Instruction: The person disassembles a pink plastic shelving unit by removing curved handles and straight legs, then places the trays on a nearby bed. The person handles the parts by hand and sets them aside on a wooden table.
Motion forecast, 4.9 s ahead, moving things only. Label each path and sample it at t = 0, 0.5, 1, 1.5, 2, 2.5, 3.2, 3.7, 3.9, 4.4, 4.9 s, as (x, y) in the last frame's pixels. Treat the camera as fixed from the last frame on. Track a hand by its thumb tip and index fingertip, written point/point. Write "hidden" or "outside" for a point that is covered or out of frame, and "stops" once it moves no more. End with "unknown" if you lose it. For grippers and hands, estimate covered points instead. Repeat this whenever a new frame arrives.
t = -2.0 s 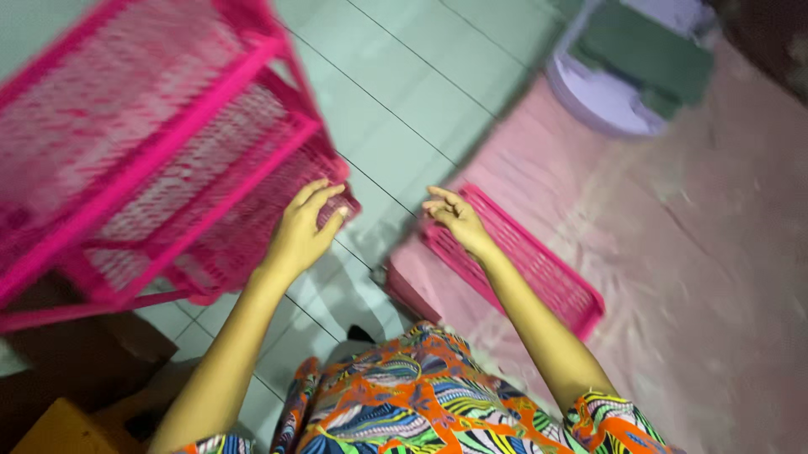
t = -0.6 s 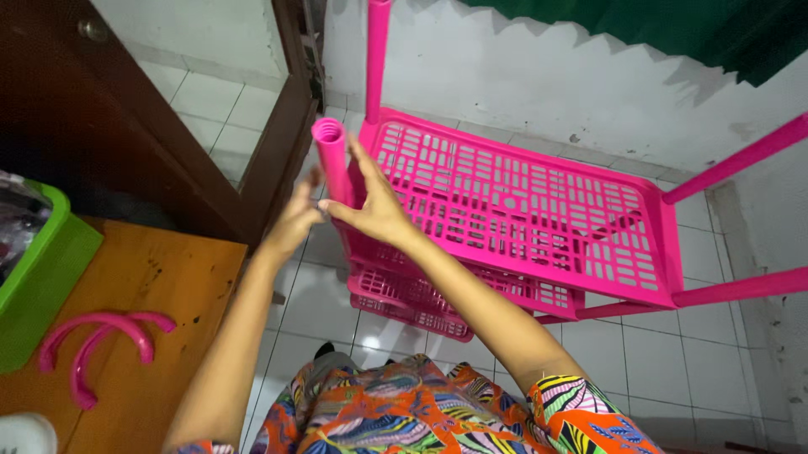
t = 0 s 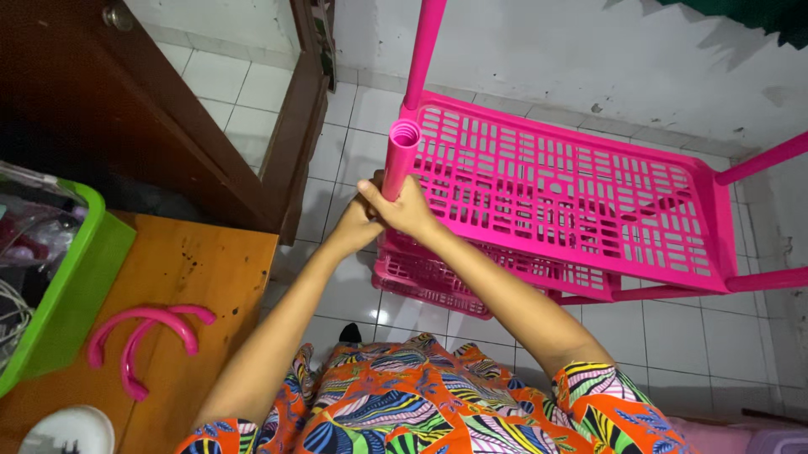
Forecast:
straight pink plastic leg: (398, 166) (411, 165) (413, 176) (339, 105) (402, 81) (415, 76) (418, 69) (411, 58) (392, 85) (256, 244) outside
straight pink plastic leg: (423, 50) (423, 50) (423, 50) (423, 50) (451, 56) (453, 52) (459, 64) (499, 37) (477, 81) (268, 244) (152, 445)
left hand: (393, 220)/(394, 196) (397, 221)/(399, 194) (398, 228)/(393, 181) (375, 170)/(357, 142) (430, 141)/(414, 106) (426, 132)/(419, 118) (433, 132)/(421, 117) (439, 132)/(415, 85) (420, 173)/(410, 145) (295, 299)/(289, 292) (204, 445)/outside
right hand: (360, 184)/(375, 202) (368, 189)/(383, 207) (370, 181)/(388, 195) (425, 139)/(471, 99) (417, 83)/(423, 94) (422, 69)/(426, 97) (422, 76)/(426, 97) (450, 84)/(461, 65) (433, 118)/(431, 110) (282, 302)/(279, 258) (259, 414)/(241, 382)

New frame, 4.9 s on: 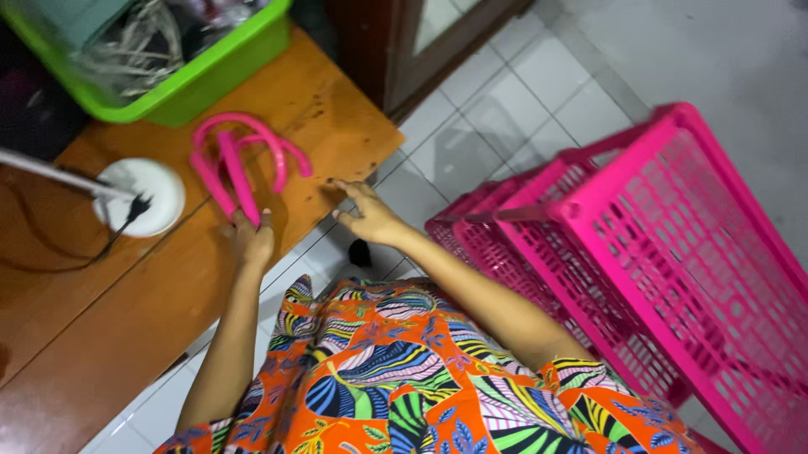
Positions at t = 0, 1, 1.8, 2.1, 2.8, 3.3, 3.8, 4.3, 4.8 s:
straight pink plastic leg: (217, 189) (199, 188) (184, 197) (184, 197) hidden hidden hidden hidden hidden
straight pink plastic leg: (239, 179) (213, 184) (202, 194) (202, 194) hidden hidden hidden hidden hidden
left hand: (267, 212)/(241, 209) (249, 216)/(199, 204) (303, 179)/(271, 143) (453, 202)/(461, 164) (719, 408)/(800, 387) outside outside outside outside
right hand: (337, 215)/(337, 182) (324, 224)/(320, 194) (330, 200)/(323, 158) (453, 217)/(463, 168) (759, 412)/(792, 404) outside outside outside outside

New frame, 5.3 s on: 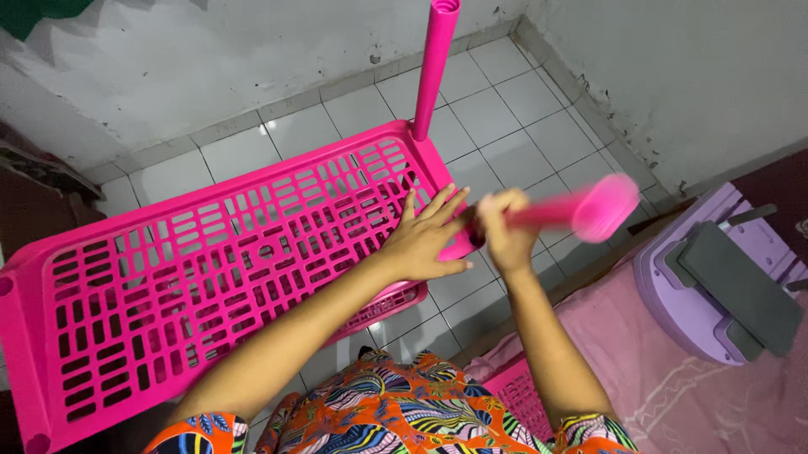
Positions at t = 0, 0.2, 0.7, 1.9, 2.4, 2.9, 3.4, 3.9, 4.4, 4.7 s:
straight pink plastic leg: (555, 214) (561, 148) (525, 123) (391, 105) (392, 106) (393, 109) (392, 111) (391, 113) (329, 193) (195, 333)
straight pink plastic leg: (432, 69) (432, 69) (432, 69) (433, 61) (432, 58) (436, 60) (417, 72) (481, 72) (365, 150) (168, 316)
left hand: (470, 272)/(471, 209) (471, 235)/(462, 187) (466, 204)/(470, 177) (421, 175)/(400, 136) (425, 175)/(402, 137) (426, 176)/(401, 135) (425, 176)/(400, 142) (421, 179)/(396, 135) (336, 182)/(352, 182) (205, 325)/(235, 304)
right hand: (485, 197)/(494, 208) (506, 147)/(508, 139) (481, 196)/(510, 171) (399, 104)/(411, 124) (397, 100)/(412, 123) (402, 100)/(419, 121) (392, 109)/(406, 124) (459, 66)/(454, 101) (366, 163)/(350, 167) (225, 333)/(212, 294)

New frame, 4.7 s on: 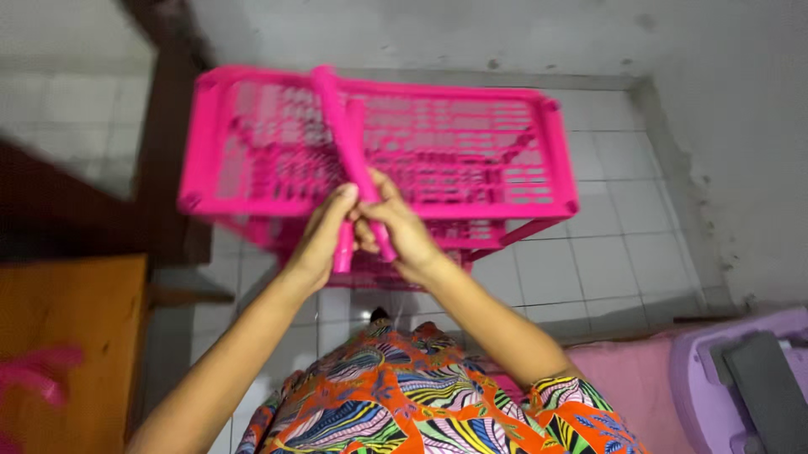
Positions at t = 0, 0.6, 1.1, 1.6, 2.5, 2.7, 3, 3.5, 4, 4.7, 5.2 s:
straight pink plastic leg: (348, 192) outside outside outside outside outside outside outside outside outside outside
straight pink plastic leg: (353, 161) outside outside outside outside outside outside outside outside outside outside
left hand: (347, 194)/(366, 194) outside outside outside outside outside outside outside outside outside (98, 410)/(83, 365)
right hand: (362, 206)/(357, 176) outside outside outside outside outside outside outside outside outside (104, 407)/(88, 392)

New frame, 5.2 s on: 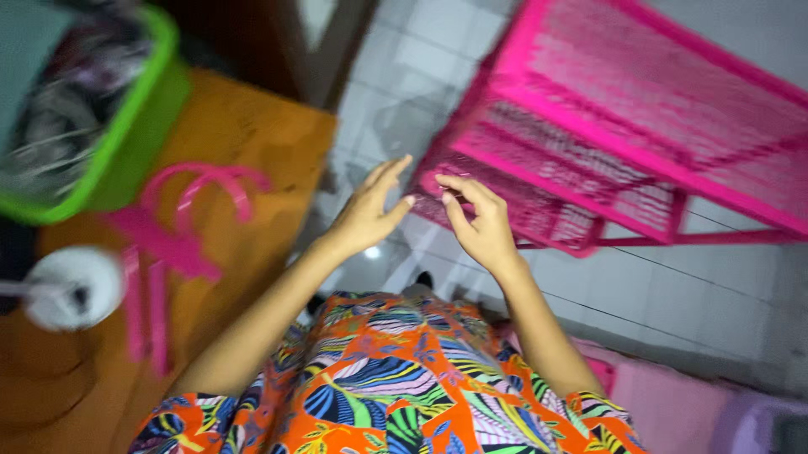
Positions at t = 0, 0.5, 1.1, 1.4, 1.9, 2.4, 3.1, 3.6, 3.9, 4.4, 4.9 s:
pink slotted plastic tray: (669, 95) (669, 95) (669, 95) (684, 110) (690, 115) (719, 105) (669, 121) (667, 128) (671, 134) (668, 136) (701, 126)
left hand: (409, 203)/(404, 157) (450, 80)/(442, 53) (441, 136)/(445, 120) (439, 144)/(439, 136) (454, 150)/(443, 138) (444, 150)/(451, 127) (511, 51)/(513, 51) (508, 55)/(508, 46) (491, 61)/(495, 58) (492, 63)/(496, 57) (505, 58)/(497, 28)
right hand: (447, 198)/(439, 178) (522, 131)/(543, 87) (473, 132)/(455, 85) (458, 125)/(454, 103) (460, 130)/(455, 122) (505, 98)/(501, 55) outside/(500, 14) (502, 12)/(498, 24) (507, 18)/(501, 30) (509, 19)/(507, 34) (570, 19)/outside

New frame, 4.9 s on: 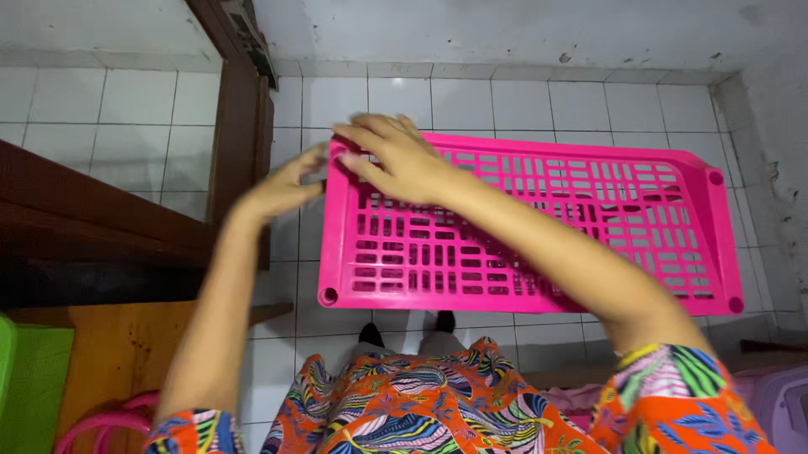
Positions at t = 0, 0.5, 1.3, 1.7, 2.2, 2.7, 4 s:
pink slotted plastic tray: (530, 221) (494, 232) (458, 218) (465, 220) (474, 225) (483, 221) (489, 219)
left hand: (333, 184)/(324, 146) (535, 185)/(535, 131) (681, 171)/(621, 156) (665, 180)/(627, 153) (680, 182)/(642, 157) (653, 328)/(706, 292) (518, 307)/(585, 256)
right hand: (348, 164)/(336, 128) (698, 175)/(684, 142) (632, 190)/(618, 179) (638, 191)/(633, 177) (648, 190)/(632, 171) (649, 295)/(628, 280) (676, 275)/(654, 257)

